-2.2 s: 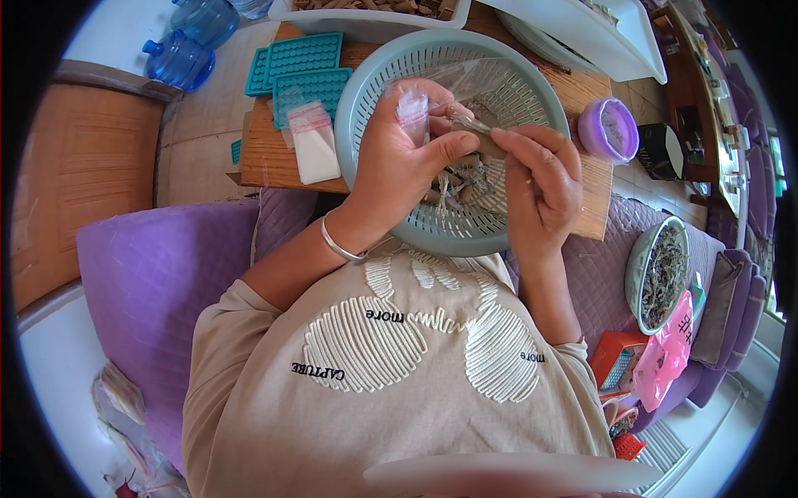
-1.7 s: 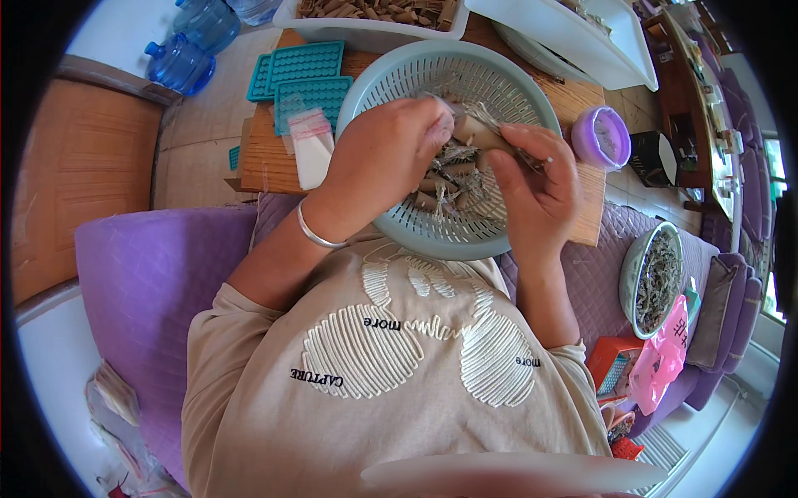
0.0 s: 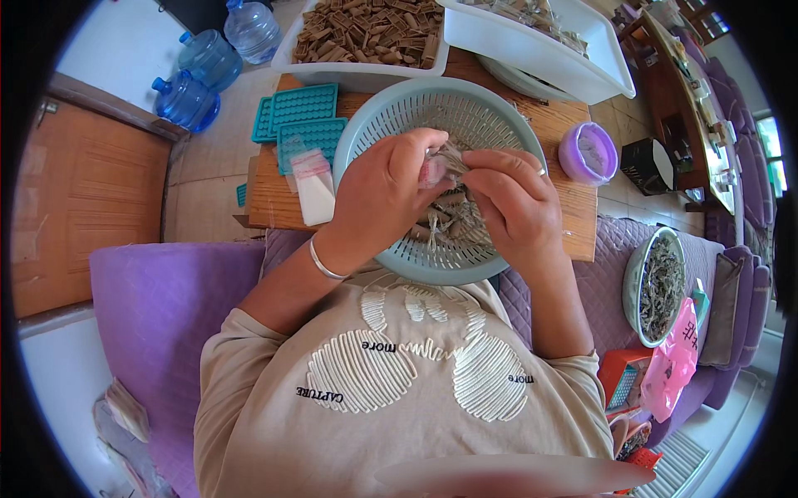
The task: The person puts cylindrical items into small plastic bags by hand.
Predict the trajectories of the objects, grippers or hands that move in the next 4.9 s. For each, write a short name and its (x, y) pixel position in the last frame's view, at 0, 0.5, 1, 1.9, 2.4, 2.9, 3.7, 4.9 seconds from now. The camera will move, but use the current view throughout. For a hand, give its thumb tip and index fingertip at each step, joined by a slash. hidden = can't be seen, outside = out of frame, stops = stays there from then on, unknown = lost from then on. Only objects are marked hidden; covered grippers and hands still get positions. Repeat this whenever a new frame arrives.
stack of small clear plastic bags: (433, 171) (436, 189) (435, 179) (434, 187) (444, 193) (425, 187) (416, 178) (417, 200)
small clear plastic bag: (449, 162) (456, 173) (460, 172) (454, 179) (456, 182) (454, 190) (445, 187) (457, 212)
brown cylinder with string: (456, 162) (461, 168) hidden hidden hidden (452, 192) (445, 189) (457, 216)
left hand: (445, 186)/(441, 139) (454, 190)/(454, 148) (459, 207)/(452, 149) (446, 209)/(443, 158) (441, 206)/(447, 168) (447, 214)/(439, 168) (441, 205)/(431, 160) (454, 221)/(455, 189)
right hand: (477, 193)/(472, 176) (480, 194)/(480, 178) (472, 177)/(483, 155) (468, 165)/(468, 148) (468, 162)/(470, 145) (480, 180)/(476, 168) (461, 188)/(456, 164) (486, 183)/(493, 173)

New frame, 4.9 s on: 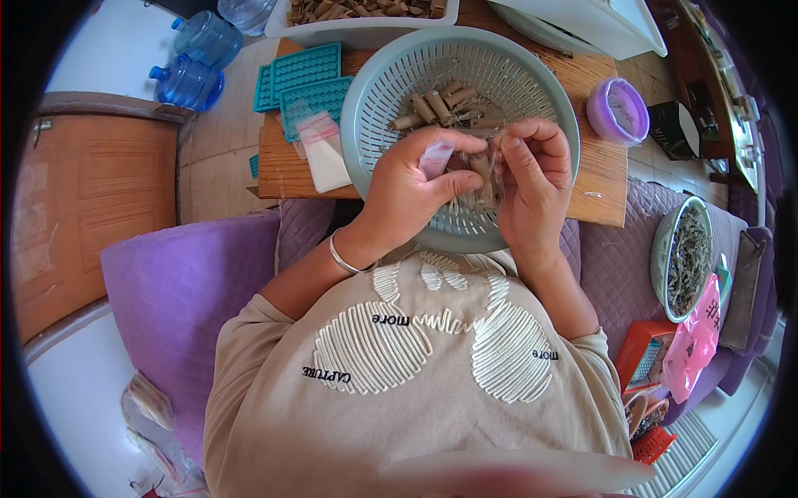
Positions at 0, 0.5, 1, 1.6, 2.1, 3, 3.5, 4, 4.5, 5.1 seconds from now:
stack of small clear plastic bags: (435, 159) (423, 149) (432, 161) (412, 141) (407, 139) (406, 172) (394, 126) (433, 149) (395, 136) (414, 135)
small clear plastic bag: (481, 172) (466, 173) (476, 189) (474, 175) (471, 169) (479, 177) hidden hidden hidden hidden
brown cylinder with string: (481, 177) (469, 181) (478, 196) (479, 179) (474, 169) (483, 184) hidden hidden hidden hidden
left hand: (478, 182)/(478, 146) (466, 171)/(461, 108) (469, 186)/(461, 115) (470, 165)/(450, 105) (461, 154)/(445, 112) (448, 169)/(448, 163) (405, 86)/(421, 73) (453, 118)/(465, 93) (424, 118)/(434, 85) (430, 142)/(442, 122)
right hand: (513, 140)/(520, 129) (498, 150)/(498, 137) (546, 121)/(549, 115) (496, 158)/(497, 152) (494, 148)/(499, 139) (515, 147)/(516, 138) (617, 1)/outside (472, 128)/(462, 129) (469, 145)/(479, 123) (478, 157)/(494, 117)

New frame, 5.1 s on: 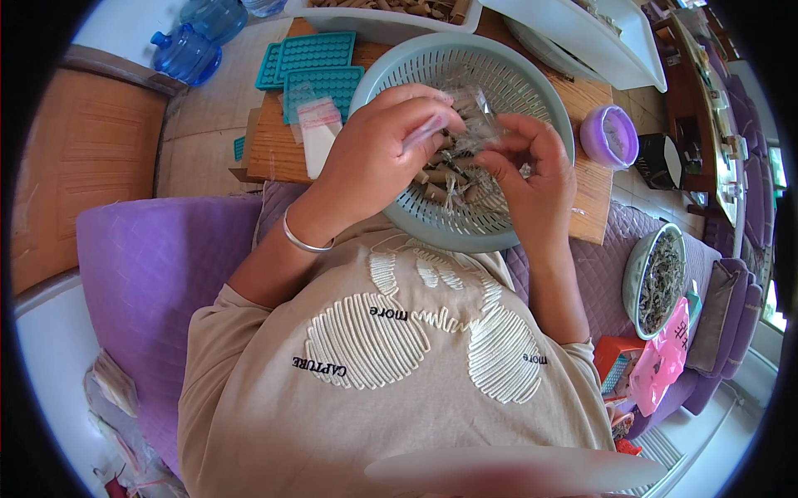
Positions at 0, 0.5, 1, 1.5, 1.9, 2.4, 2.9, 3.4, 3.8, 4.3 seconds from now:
stack of small clear plastic bags: (424, 131) (361, 98) (380, 106) (380, 115) (395, 103) (431, 123) (425, 130) (430, 132) (431, 132) (467, 153)
small clear plastic bag: (471, 118) (409, 71) (393, 71) (436, 74) (452, 76) (470, 95) (470, 100) (470, 103) (464, 104) (470, 130)
brown cylinder with string: hidden hidden (438, 142) (427, 105) (442, 109) (469, 150) (463, 164) (470, 161) (483, 157) (478, 115)
left hand: (438, 140)/(453, 123) (400, 107)/(404, 83) (414, 110)/(396, 83) (420, 99)/(416, 82) (437, 102)/(433, 80) (470, 150)/(456, 103) (460, 154)/(448, 105) (472, 155)/(452, 107) (469, 154)/(446, 110) (451, 163)/(458, 139)
right hand: (480, 161)/(500, 125) (445, 185)/(450, 165) (467, 158)/(471, 156) (480, 161)/(485, 139) (487, 172)/(495, 154) (497, 154)/(509, 142) (508, 152)/(516, 144) (501, 153)/(513, 144) (479, 170)/(488, 145) (500, 142)/(504, 122)

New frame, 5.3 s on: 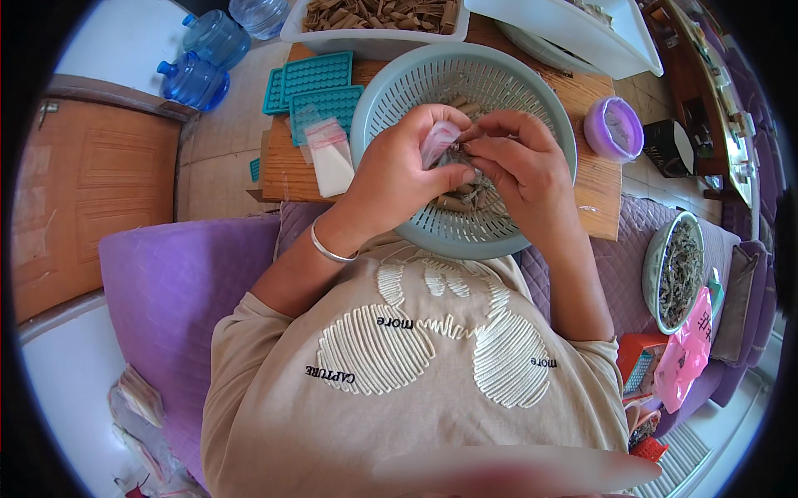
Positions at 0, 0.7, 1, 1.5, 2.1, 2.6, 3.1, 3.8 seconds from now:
stack of small clear plastic bags: (438, 143) (432, 139) (439, 144) (441, 154) (442, 164) (455, 183) (428, 158) (407, 170)
small clear plastic bag: (464, 159) (476, 167) (482, 175) (473, 170) (470, 178) (477, 185) (467, 175) (464, 201)
brown cylinder with string: (464, 156) (473, 173) (479, 187) (466, 183) (464, 189) (464, 188) (465, 188) (465, 211)
left hand: (472, 180)/(462, 127) (464, 155)/(457, 140) (475, 167)/(468, 133) (477, 189)/(456, 105) (475, 199)/(454, 111) (482, 216)/(466, 122) (476, 186)/(456, 133) (454, 189)/(450, 177)
right hand: (484, 164)/(481, 144) (490, 147)/(492, 126) (503, 147)/(504, 132) (503, 147)/(503, 135) (527, 141)/(531, 130) (534, 139)/(535, 134) (507, 170)/(510, 160) (500, 177)/(506, 158)

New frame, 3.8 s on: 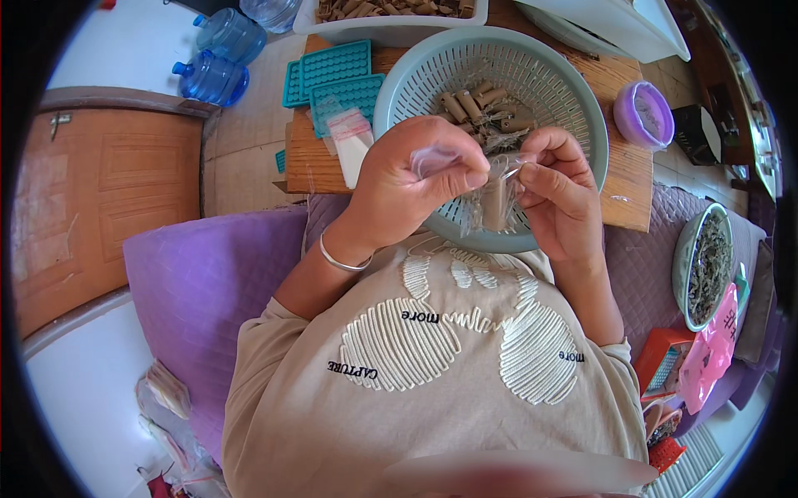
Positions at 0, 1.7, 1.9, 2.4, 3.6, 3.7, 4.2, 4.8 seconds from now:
stack of small clear plastic bags: (433, 161) (472, 141) (454, 147) (415, 125) (414, 115) (420, 119) (446, 131) (419, 141)
small clear plastic bag: hidden (487, 99) (491, 134) (509, 128) (467, 85) (466, 89) (486, 88) (466, 63)
left hand: (482, 180)/(478, 168) (492, 115)/(499, 85) (471, 120)/(487, 90) (450, 129)/(453, 93) (448, 114)/(451, 110) (455, 118)/(455, 109) (500, 147)/(478, 106) (443, 93)/(445, 82)
right hand: (530, 167)/(536, 147) (503, 136)/(497, 141) (512, 132)/(499, 136) (511, 145)/(518, 146) (526, 173)/(531, 154) (531, 168)/(535, 153) (539, 120)/(538, 122) (466, 167)/(472, 116)

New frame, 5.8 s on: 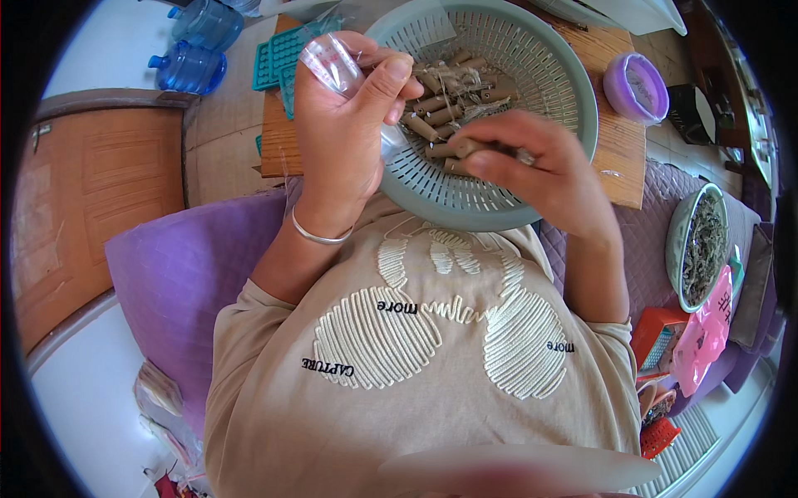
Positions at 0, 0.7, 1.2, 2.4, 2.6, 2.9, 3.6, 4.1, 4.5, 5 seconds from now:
stack of small clear plastic bags: (353, 90) (401, 121) (387, 97) (454, 98) (455, 99) (451, 98) (441, 93) (441, 98) (415, 95) (419, 104)
small clear plastic bag: (418, 31) (458, 42) (448, 57) (454, 73) (461, 78) (461, 77) (467, 102) (475, 108) (460, 121) (460, 134)
brown cylinder with string: (471, 148) (475, 126) (473, 106) (473, 70) (477, 70) (473, 76) (469, 95) (466, 106) (446, 115) (449, 131)
left hand: (407, 62)/(385, 49) (440, 91)/(424, 79) (442, 105)/(422, 88) (449, 110)/(443, 86) (465, 111)/(443, 84) (458, 108)/(439, 84) (471, 125)/(455, 66) (469, 134)/(454, 71) (466, 130)/(452, 73) (470, 134)/(455, 77)
right hand: (482, 148)/(474, 124) (469, 154)/(465, 131) (506, 113)/(489, 86) (509, 103)/(497, 82) (510, 104)/(499, 85) (513, 104)/(502, 82) (482, 99)/(478, 81) (485, 71)/(488, 59) (499, 96)/(478, 86) (499, 111)/(481, 99)

